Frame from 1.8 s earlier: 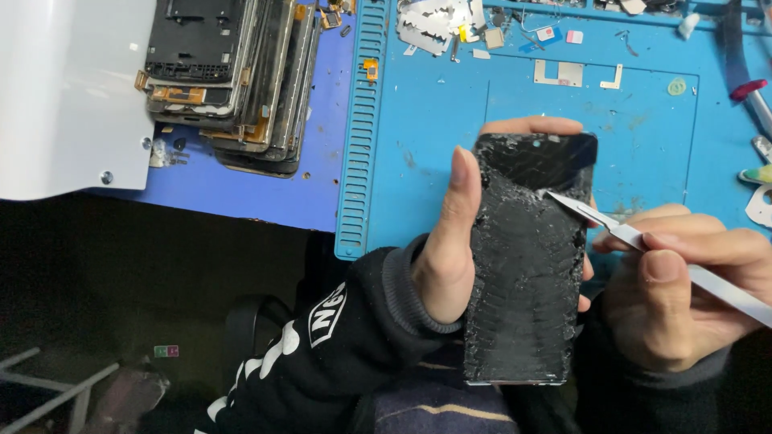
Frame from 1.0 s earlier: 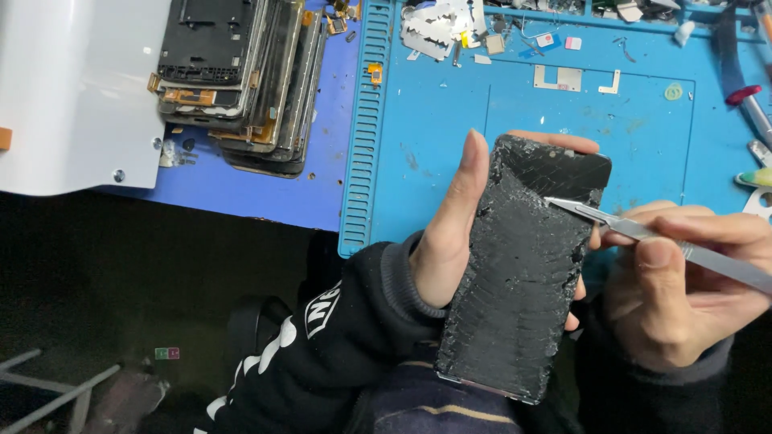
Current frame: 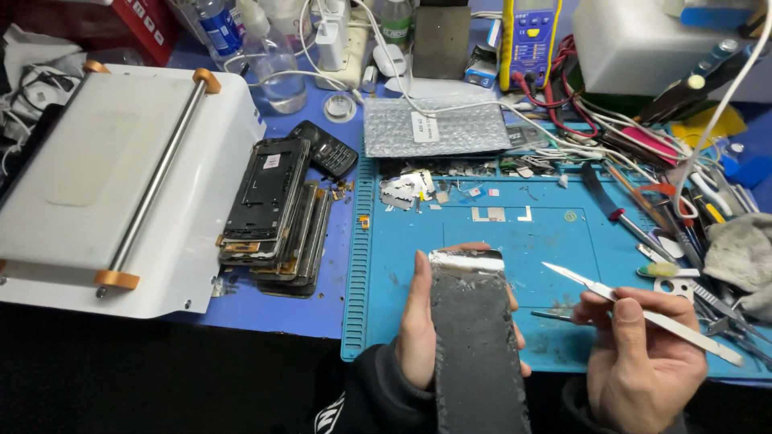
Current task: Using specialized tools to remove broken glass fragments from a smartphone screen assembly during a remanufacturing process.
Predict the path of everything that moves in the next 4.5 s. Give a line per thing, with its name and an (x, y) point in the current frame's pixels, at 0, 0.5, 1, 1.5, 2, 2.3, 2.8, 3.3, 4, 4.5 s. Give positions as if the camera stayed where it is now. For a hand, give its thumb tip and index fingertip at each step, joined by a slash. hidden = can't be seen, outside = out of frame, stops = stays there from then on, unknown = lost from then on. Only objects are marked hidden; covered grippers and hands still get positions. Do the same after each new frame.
steel scalpel: (643, 313) (584, 349) (574, 351) (668, 363) (624, 338) (643, 338) (632, 323) (604, 340) (574, 339) (569, 347)
left hand: (412, 253)/(485, 250) (410, 258)/(481, 250) (411, 256)/(485, 252) (413, 254)/(487, 249) (414, 262)/(485, 257) (416, 260)/(488, 257) (416, 259)/(487, 253) (410, 273)/(477, 266) (410, 280)/(473, 281) (408, 285)/(463, 270)
right hand: (630, 302)/(625, 304) (546, 319)/(558, 310) (537, 331)/(526, 289) (623, 345)/(612, 261) (580, 318)/(574, 300) (599, 313)/(611, 311) (608, 307)/(612, 297) (619, 341)/(609, 330) (594, 347)/(590, 343) (591, 372)/(577, 359)

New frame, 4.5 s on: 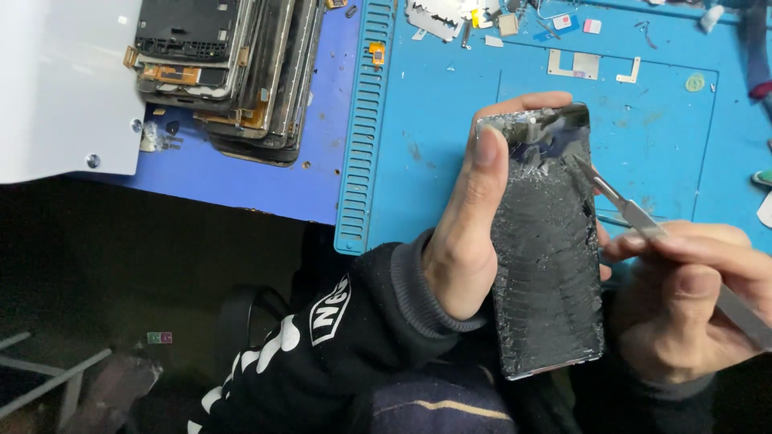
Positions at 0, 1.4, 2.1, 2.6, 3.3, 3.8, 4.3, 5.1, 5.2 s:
cracked black smartphone screen assembly: (543, 241) (548, 240) (538, 242) (543, 244) (544, 246) (545, 244) (524, 224) (546, 263) (546, 264)
steel scalpel: (671, 250) (651, 251) (674, 252) (652, 249) (646, 252) (673, 249) (716, 274) (697, 266) (698, 265)
left hand: (476, 129)/(562, 115) (470, 133)/(567, 132) (421, 119)/(563, 131) (439, 120)/(568, 133) (458, 121)/(571, 126) (449, 117)/(574, 117) (385, 112)/(519, 90) (402, 122)/(559, 70) (407, 121)/(559, 72)
right hand: (704, 292)/(668, 263) (679, 252)/(666, 256) (710, 260)/(710, 260) (675, 249)/(669, 252) (664, 255)/(658, 256) (702, 257)/(697, 264) (715, 263)/(740, 246) (639, 226)/(661, 174) (637, 228)/(668, 173)

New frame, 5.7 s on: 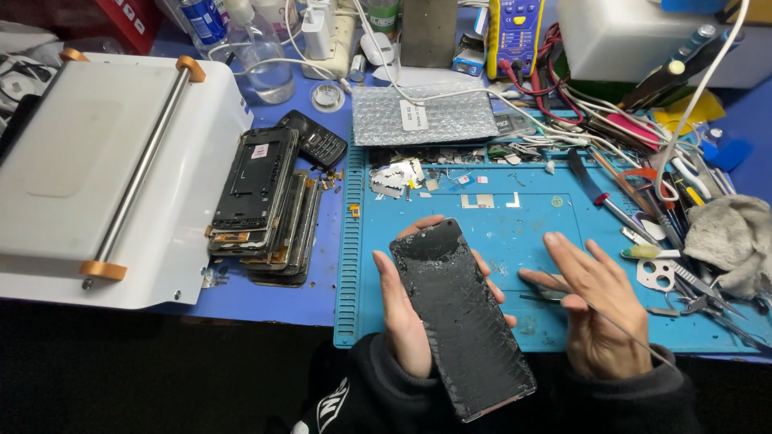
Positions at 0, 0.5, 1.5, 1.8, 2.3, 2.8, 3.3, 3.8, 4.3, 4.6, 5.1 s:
steel scalpel: (609, 319) (618, 318) (560, 333) (552, 337) (537, 341) (534, 342) (542, 342) (554, 341) (542, 331) stops
left hand: (368, 252)/(440, 221) (381, 246)/(458, 226) (383, 247)/(452, 225) (388, 245)/(452, 238) (405, 251)/(454, 234) (406, 254)/(454, 252) (409, 252)/(453, 250) (405, 254)/(455, 237) (404, 254)/(450, 250) (409, 253)/(454, 250) (412, 254)/(455, 250)
right hand: (562, 300)/(551, 240) (577, 287)/(585, 263) (542, 321)/(548, 308) (535, 324)/(546, 318) (515, 333)/(532, 331) (514, 335)/(528, 330) (535, 332)/(548, 334) (545, 332)/(557, 327) (520, 328)/(538, 335) (526, 332)/(539, 335) (526, 331)/(540, 327)

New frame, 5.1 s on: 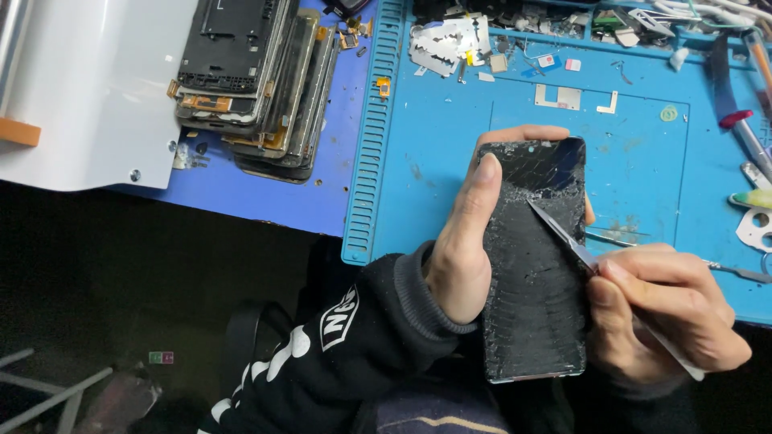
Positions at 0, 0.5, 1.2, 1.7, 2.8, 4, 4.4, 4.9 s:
cracked black smartphone screen assembly: (534, 259) (536, 263) (536, 267) (534, 267) (537, 267) (549, 286) (544, 280) (536, 268)
steel scalpel: (615, 288) (620, 289) (606, 297) (611, 293) (608, 299) (624, 307) (615, 312) (611, 300)
left hand: (487, 156)/(551, 160) (488, 158)/(554, 160) (489, 157)/(560, 156) (486, 158)/(557, 155) (491, 154)/(562, 154) (505, 153)/(577, 150) (495, 152)/(571, 146) (486, 160)/(557, 154)
right hand: (598, 277)/(622, 279) (594, 268)/(613, 285) (573, 282)/(611, 276) (584, 279)/(609, 274) (579, 278)/(610, 279) (599, 287)/(627, 278) (587, 301)/(622, 287) (582, 280)/(611, 275)

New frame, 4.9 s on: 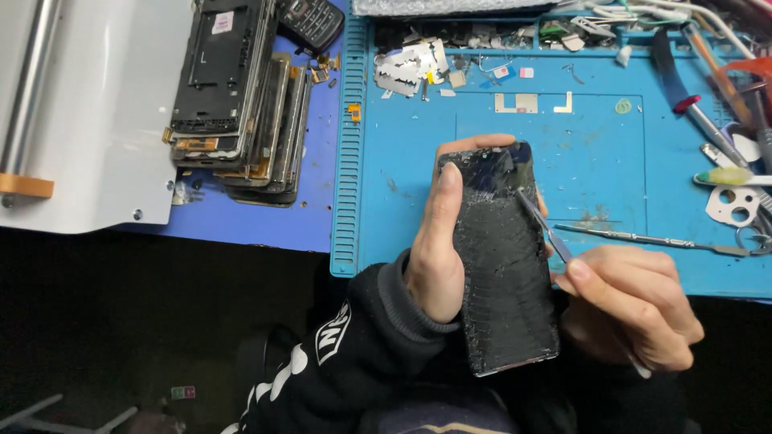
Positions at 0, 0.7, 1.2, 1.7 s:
steel scalpel: (583, 282) (576, 273) (631, 260) (596, 280)
left hand: (442, 166)/(506, 153) (438, 172)/(495, 158) (432, 171)/(490, 165) (437, 177)/(493, 176)
right hand: (557, 267)/(575, 258) (561, 272)/(574, 254) (578, 277)/(605, 263) (572, 268)/(596, 259)

